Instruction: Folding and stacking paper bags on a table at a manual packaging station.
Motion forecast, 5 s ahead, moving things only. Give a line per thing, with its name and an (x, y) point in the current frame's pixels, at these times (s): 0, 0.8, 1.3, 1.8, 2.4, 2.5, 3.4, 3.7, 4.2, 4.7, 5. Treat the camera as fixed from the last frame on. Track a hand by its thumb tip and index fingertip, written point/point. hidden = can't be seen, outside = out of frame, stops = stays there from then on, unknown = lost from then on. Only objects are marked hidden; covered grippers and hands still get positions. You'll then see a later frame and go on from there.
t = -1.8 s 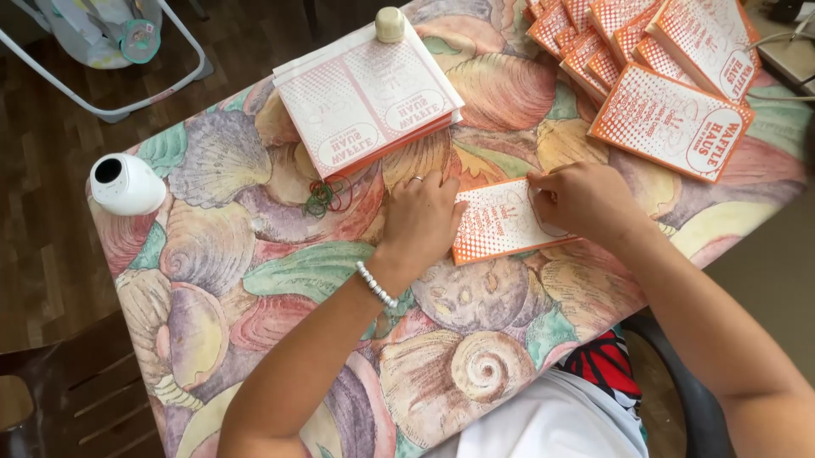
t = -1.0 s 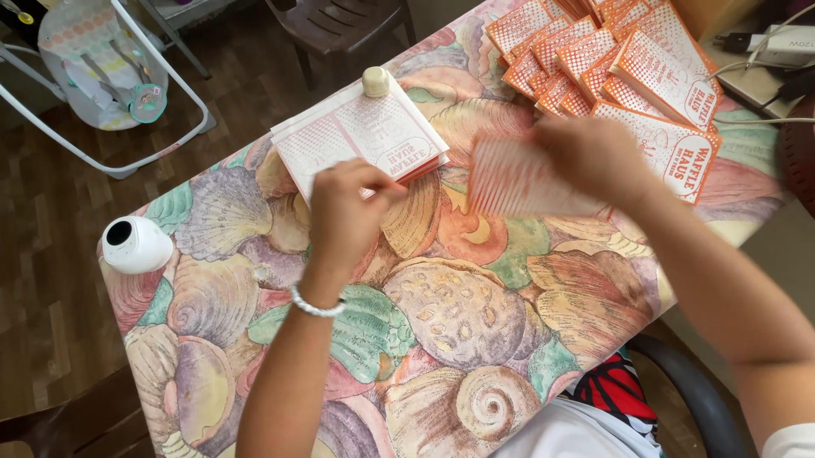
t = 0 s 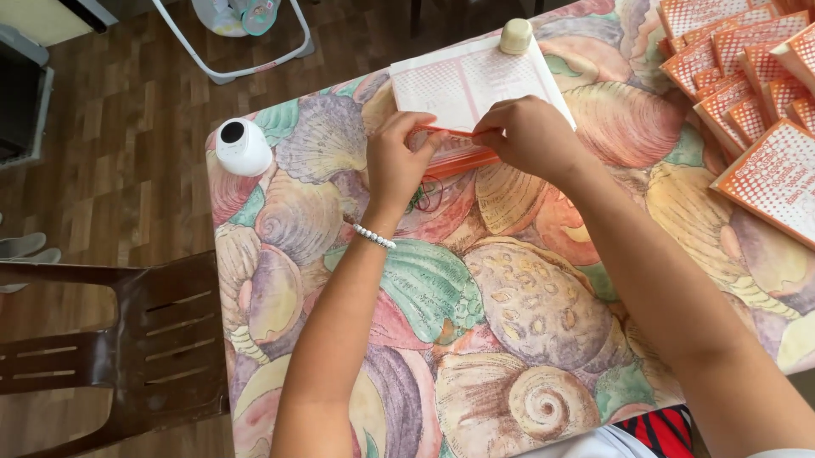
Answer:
printed Waffle Haus bag sheet: (476, 92) (470, 92) (475, 95) (479, 94) (478, 95) (479, 94) (467, 98) (462, 118) (461, 118) (550, 143) (553, 148)
small cream-colored paperweight: (516, 36) (516, 36) (516, 36) (516, 36) (516, 36) (516, 36) (516, 36) (500, 55) (521, 40) stops
left hand: (449, 133)/(436, 121) (441, 136)/(430, 143) (443, 139)/(398, 125) (439, 136)/(438, 134) (438, 125)/(432, 117) (429, 119)/(401, 98) (439, 139)/(437, 129) (402, 100)/(394, 84) (397, 109)/(402, 97) (466, 145)/(453, 169) (464, 148)/(457, 172)
right hand: (479, 135)/(477, 136) (484, 124)/(473, 125) (474, 138)/(477, 136) (480, 128)/(482, 133) (468, 139)/(466, 130) (478, 120)/(467, 85) (469, 152)/(459, 140) (485, 68)/(499, 52) (543, 24)/(544, 14) (613, 158)/(621, 132) (614, 152)/(627, 137)

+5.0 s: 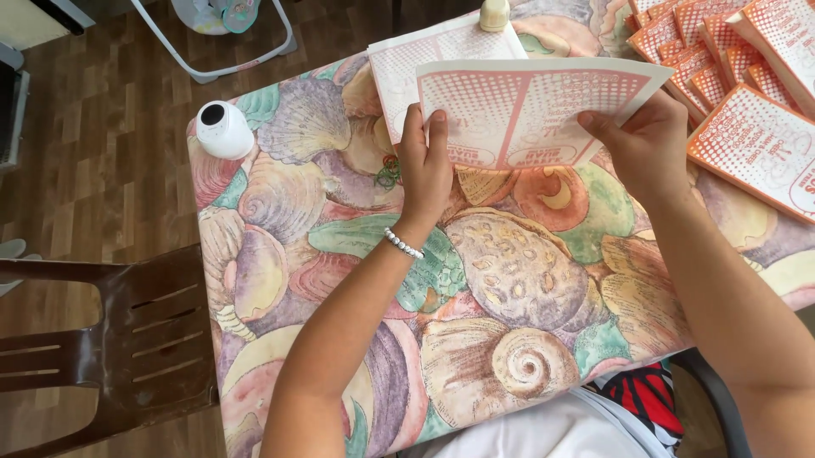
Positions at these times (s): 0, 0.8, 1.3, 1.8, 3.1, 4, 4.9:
printed Waffle Haus bag sheet: (525, 114) (529, 113) (522, 113) (518, 113) (525, 108) (532, 120) (601, 245)
left hand: (438, 114)/(433, 139) (449, 129)/(441, 116) (446, 130)/(453, 143) (435, 125)/(437, 141) (447, 122)/(454, 134) (452, 127)/(456, 140) (518, 211)/(532, 204)
right hand: (582, 116)/(594, 100) (583, 121)/(588, 100) (615, 60)/outside (578, 119)/(583, 94) (577, 117)/(585, 100) (575, 90)/(713, 14) (596, 141)/(607, 152)

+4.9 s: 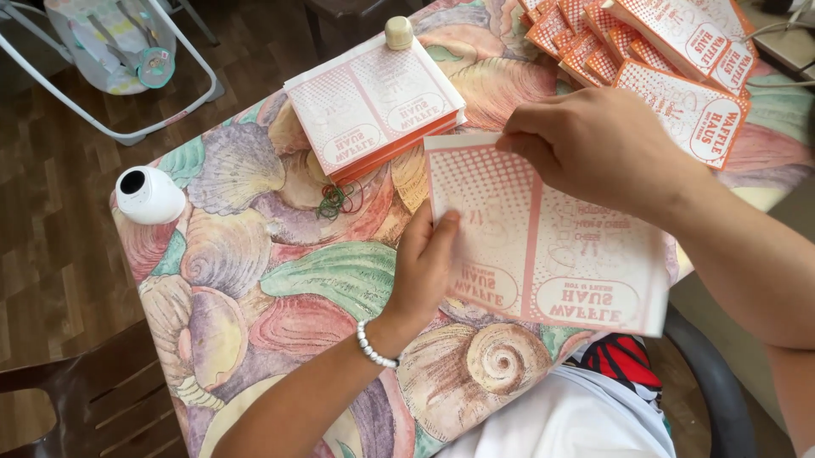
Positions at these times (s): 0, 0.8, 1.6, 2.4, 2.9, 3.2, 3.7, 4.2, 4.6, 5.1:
printed Waffle Haus bag sheet: (537, 232) (495, 250) (494, 251) (493, 251) (495, 254) (493, 254) (491, 252) (494, 254) stops
left hand: (454, 215)/(467, 205) (404, 214)/(408, 203) (408, 219)/(412, 216) (408, 220)/(418, 220) (413, 225)/(407, 235) (416, 223)/(409, 233) (390, 227)/(391, 229) (434, 249)/(434, 212) (434, 247)/(439, 209) (441, 234)/(455, 209)
right hand: (509, 135)/(522, 143) (446, 202)/(443, 201) (446, 199)/(445, 193) (460, 206)/(463, 209) (460, 208)/(452, 211) (463, 208)/(448, 212) (464, 210)/(441, 213) (485, 201)/(486, 206) (478, 204)/(476, 208) (512, 187)/(520, 197)

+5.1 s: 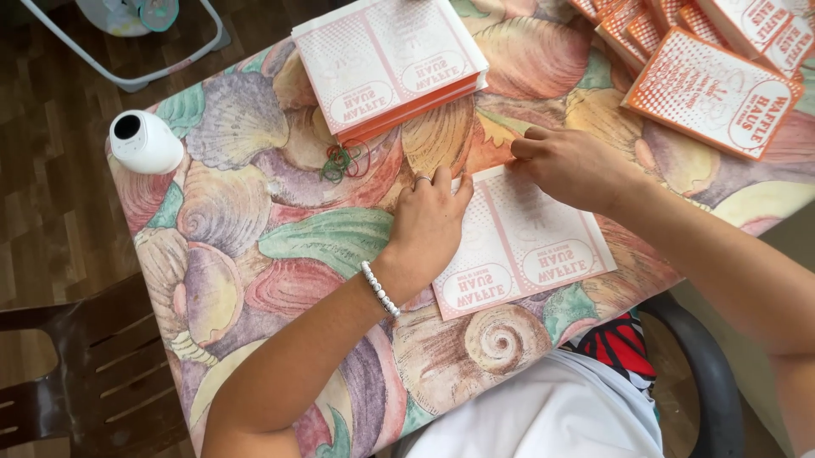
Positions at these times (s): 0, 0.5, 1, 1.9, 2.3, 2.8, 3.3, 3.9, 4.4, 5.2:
printed Waffle Haus bag sheet: (504, 237) (503, 238) (504, 236) (502, 237) (504, 235) (508, 234) (511, 235) (540, 135) (542, 153) (522, 248)
left hand: (450, 209)/(466, 183) (462, 205)/(464, 184) (462, 206)/(479, 177) (475, 196)/(496, 164) (474, 193)/(495, 168) (487, 198)/(473, 177) (528, 209)/(523, 175) (494, 155)/(476, 177) (504, 157)/(486, 185) (465, 198)/(457, 186)
right hand: (529, 164)/(536, 176) (547, 162)/(547, 166) (552, 168)/(539, 166) (561, 168)/(520, 160) (598, 149)/(566, 149) (565, 167)/(558, 171) (575, 145)/(559, 125) (724, 60)/(656, 59) (479, 105)/(487, 65) (464, 162)/(462, 160)

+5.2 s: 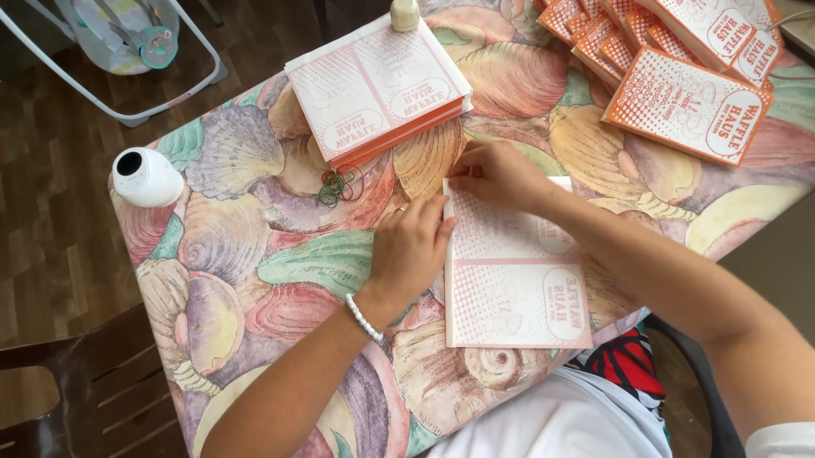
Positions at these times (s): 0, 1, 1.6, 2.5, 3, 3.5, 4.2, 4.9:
left hand: (456, 216)/(449, 205) (442, 231)/(443, 200) (443, 231)/(443, 192) (443, 231)/(445, 198) (442, 231)/(444, 194) (441, 230)/(444, 191) (447, 227)/(470, 187) (450, 224)/(472, 190)
right hand: (454, 181)/(453, 179) (451, 186)/(449, 178) (453, 184)/(452, 180) (479, 201)/(477, 202) (479, 202)/(483, 205) (480, 204)/(479, 205) (529, 188)/(512, 192) (563, 199)/(543, 196)

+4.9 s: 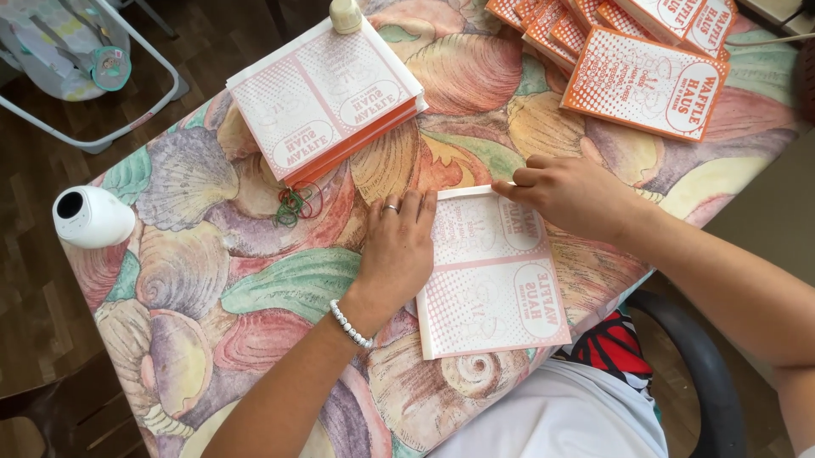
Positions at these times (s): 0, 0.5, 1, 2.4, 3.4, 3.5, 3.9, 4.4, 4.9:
printed Waffle Haus bag sheet: (489, 263) (489, 263) (489, 263) (487, 266) (475, 136) (475, 140) (480, 168) (413, 178) (441, 177)
left hand: (414, 231)/(433, 194) (419, 232)/(440, 196) (424, 228)/(451, 194) (442, 209)/(434, 188) (402, 162)/(405, 145) (402, 162)/(406, 150) (376, 144)/(380, 139) (366, 137)/(367, 125) (414, 186)/(369, 128)
right hand: (526, 194)/(506, 193) (531, 196)/(500, 194) (534, 197)/(491, 193) (548, 178)/(534, 187) (502, 130)/(498, 105) (501, 131)/(498, 109) (512, 135)/(505, 130) (518, 168)/(482, 78) (438, 172)/(441, 151)

